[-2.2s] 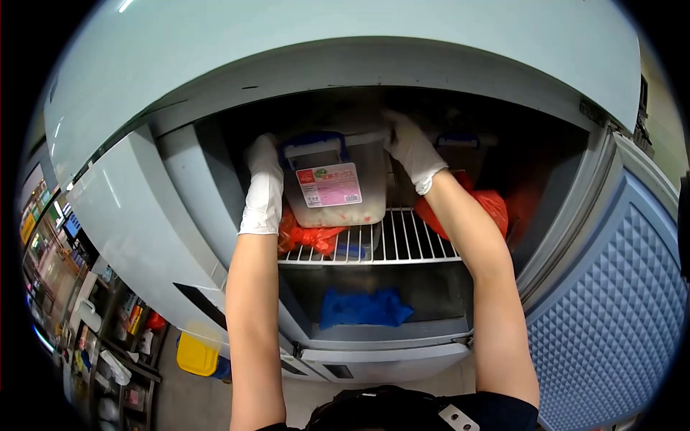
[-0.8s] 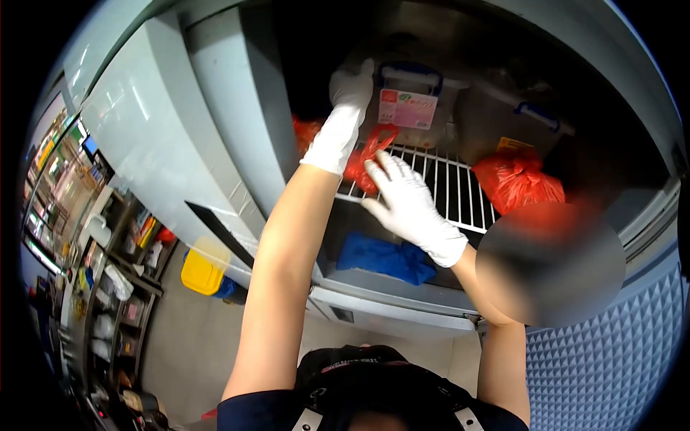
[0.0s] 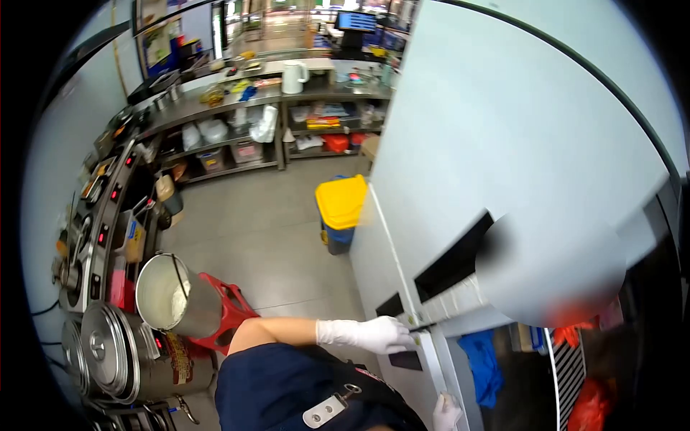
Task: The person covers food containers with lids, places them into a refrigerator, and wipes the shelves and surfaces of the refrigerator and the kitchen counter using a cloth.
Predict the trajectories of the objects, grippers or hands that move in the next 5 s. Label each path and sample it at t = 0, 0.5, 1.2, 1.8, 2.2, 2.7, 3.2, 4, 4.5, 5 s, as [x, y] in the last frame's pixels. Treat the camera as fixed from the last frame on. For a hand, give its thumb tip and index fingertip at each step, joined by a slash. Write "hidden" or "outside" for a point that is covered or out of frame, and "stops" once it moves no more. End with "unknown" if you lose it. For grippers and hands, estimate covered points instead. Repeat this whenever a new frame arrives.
clear round plastic lid: hidden hidden hidden [226, 70] [226, 70] [226, 70] [226, 68] [217, 89] [213, 97] [211, 98]
blue cleaning cloth: [248, 94] [248, 94] [248, 94] [248, 94] [248, 94] [248, 94] [248, 94] [248, 94] [249, 92] [224, 93]
left hand: [401, 350]/[409, 342] [262, 231]/[265, 226] [209, 162]/[210, 163] [193, 121]/[195, 122] [183, 114]/[185, 115] [179, 107]/[180, 109] [172, 101]/[173, 103] [201, 94]/[204, 98] stops
right hand: [437, 400]/[442, 395] [322, 260]/[322, 256] [258, 145]/[259, 143] [236, 119]/[238, 120] [225, 90]/[224, 93] [219, 68]/[220, 68] [222, 71]/[223, 70] [224, 84]/[223, 85] [241, 88]/[244, 85] [218, 86]/[218, 87]

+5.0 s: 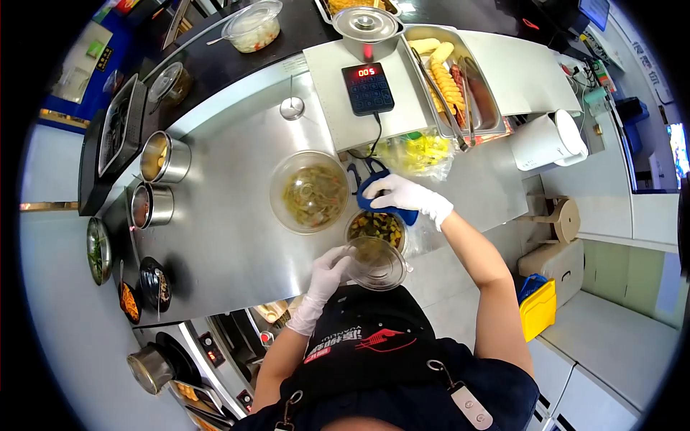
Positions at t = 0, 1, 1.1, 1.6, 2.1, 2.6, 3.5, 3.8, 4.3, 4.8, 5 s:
clear round plastic lid: [375, 264] [379, 244] [380, 244] [380, 238] [382, 239] [260, 150] [205, 54] [201, 48] stops
small clear tub of chopped pickles: [375, 231] [375, 231] [375, 231] [378, 240] [382, 241] [270, 158] [214, 61] [212, 54] stops
blue cleaning cloth: [384, 198] [405, 212] [413, 219] [421, 215] [421, 215] [421, 215] [421, 215] [421, 215] [421, 215] [413, 214] [409, 216]
left hand: [347, 259]/[350, 248] [355, 252]/[355, 242] [354, 253]/[354, 243] [357, 249]/[349, 232] [358, 242]/[350, 232] [216, 159]/[221, 145] [186, 68]/[189, 65] [187, 63]/[191, 63] [205, 229]/[209, 223] [276, 210]/[274, 200] [279, 212]/[270, 198]
right hand: [375, 207]/[369, 200] [410, 231]/[408, 223] [423, 226]/[420, 221] [413, 238]/[413, 229] [411, 236]/[413, 237] [283, 134]/[290, 132] [247, 52]/[243, 62] [283, 61]/[275, 73] [385, 137]/[381, 146] [419, 231]/[417, 208] [410, 232]/[414, 214]

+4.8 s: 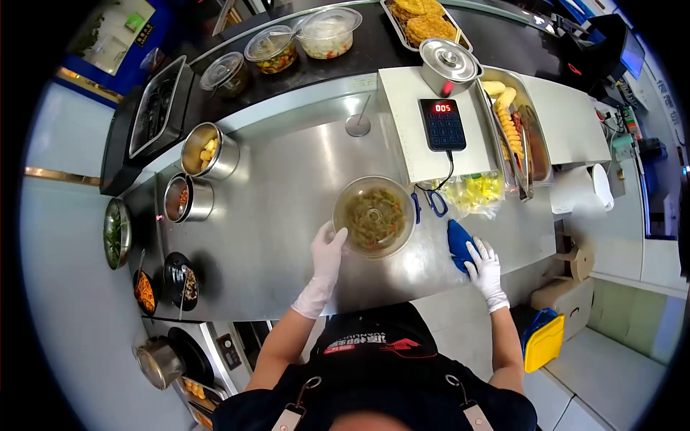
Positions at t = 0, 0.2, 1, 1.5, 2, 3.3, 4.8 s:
blue cleaning cloth: [461, 247] [458, 248] [343, 203] [379, 227] [431, 258] [527, 348] outside
large clear lidded bowl of green vegetable strips: [374, 217] [375, 218] [208, 266] [237, 230] [346, 204] [499, 379] hidden
left hand: [343, 232]/[339, 220] [345, 233]/[336, 217] [189, 290]/[180, 274] [213, 248]/[206, 230] [310, 205]/[308, 188] [550, 348]/[548, 353] outside
right hand: [467, 264]/[470, 243] [459, 264]/[466, 248] [327, 208]/[317, 190] [359, 235]/[367, 215] [422, 266]/[427, 253] [532, 379]/[526, 365] outside

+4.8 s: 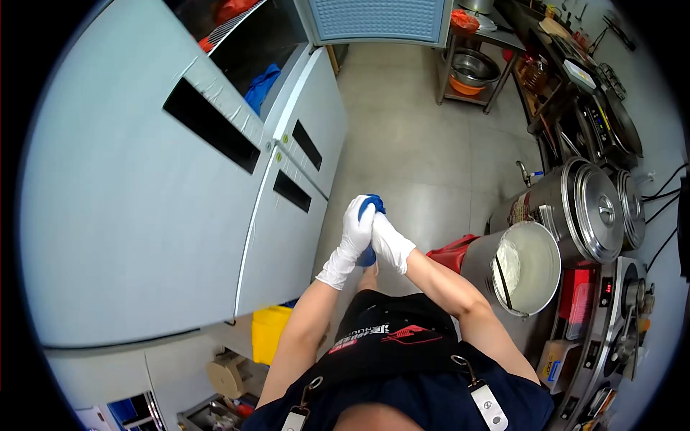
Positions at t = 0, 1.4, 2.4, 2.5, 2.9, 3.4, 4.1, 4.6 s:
blue cleaning cloth: [261, 86] [259, 72] [261, 62] [256, 66] [254, 76] [260, 72] [267, 68] [263, 74]
refrigerator door with quilted lining: [140, 183] [140, 183] [140, 183] [140, 183] [140, 183] [140, 183] [140, 183] [162, 177]
left hand: [371, 206]/[378, 207] [258, 104]/[252, 101] [245, 93]/[241, 96] [235, 92]/[229, 95] [245, 101]/[240, 96] [251, 96]/[249, 92] [259, 89]/[255, 85] [229, 122]/[226, 129]
right hand: [359, 207]/[352, 212] [281, 64]/[268, 66] [270, 56]/[270, 59] [261, 54]/[258, 56] [265, 65]/[259, 69] [272, 62]/[274, 63] [280, 58]/[278, 61] [277, 49]/[268, 50]

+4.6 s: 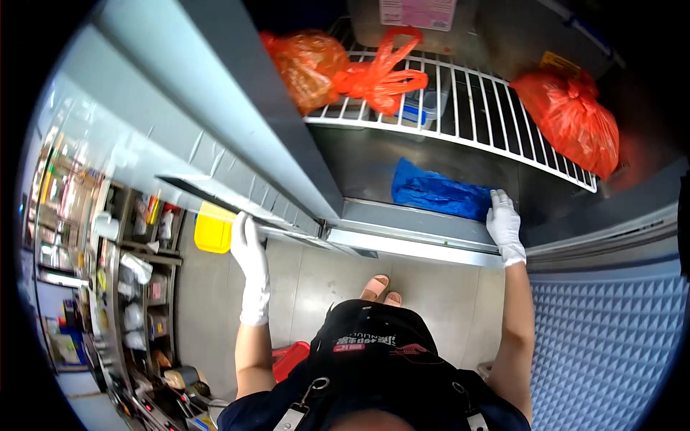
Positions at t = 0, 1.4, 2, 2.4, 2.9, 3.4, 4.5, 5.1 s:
blue cleaning cloth: hidden [261, 175] [260, 173] [260, 171] [259, 170] [258, 169] [275, 157] [278, 143]
blue cleaning cloth: [442, 194] [407, 196] stops
refrigerator door with quilted lining: [183, 162] [122, 262] [119, 268] [120, 241] stops
left hand: [247, 221]/[247, 214] [187, 355]/[191, 352] [192, 373]/[197, 371] [233, 356]/[244, 355] [220, 317]/[230, 318] [229, 312]/[240, 314] [241, 303]/[250, 307] [242, 292]/[250, 296]
right hand: [493, 208]/[494, 191] [249, 174]/[254, 150] unknown

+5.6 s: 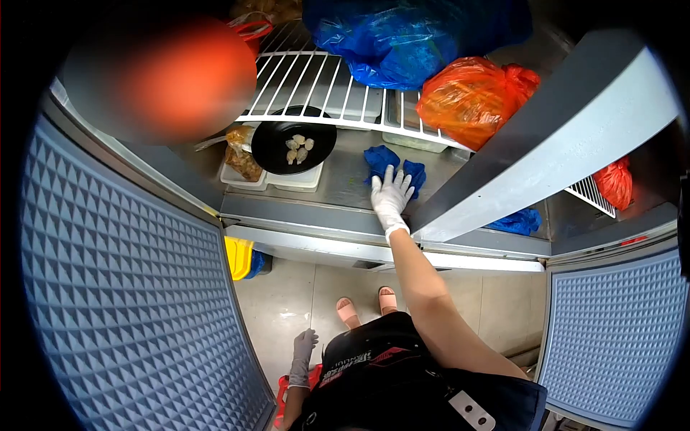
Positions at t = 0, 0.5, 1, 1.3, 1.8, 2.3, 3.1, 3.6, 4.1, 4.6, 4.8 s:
blue cleaning cloth: [392, 170] [387, 172] [376, 165] [366, 186] [372, 174] [371, 168] [371, 165] [368, 162] [366, 165] [367, 157] [368, 157]
black plate with pale food pieces: [293, 141] [293, 141] [293, 141] [293, 141] [293, 141] [293, 141] [323, 80] [321, 72] stops
white rectangular plastic tray: [294, 179] [294, 179] [294, 179] [294, 179] [294, 179] [294, 179] [294, 179] [294, 179] [297, 159] [293, 158] [279, 148]
left hand: [309, 329]/[316, 332] [313, 326]/[319, 329] [311, 330]/[316, 334] [314, 329]/[318, 334] [277, 221]/[284, 219] [277, 164]/[274, 170] [326, 95]/[326, 98] [285, 174]/[285, 173] [285, 173]/[283, 180] [274, 175]/[273, 183] [252, 163]/[251, 173]
right hand: [375, 178]/[392, 167] [372, 195]/[377, 174] [392, 149]/[385, 148] [387, 157]/[415, 147] [352, 174]/[368, 157] [340, 184]/[356, 163] [341, 185]/[356, 160] [339, 179]/[355, 156] [340, 191]/[353, 161] [350, 170]/[357, 161] [351, 132]/[346, 137]

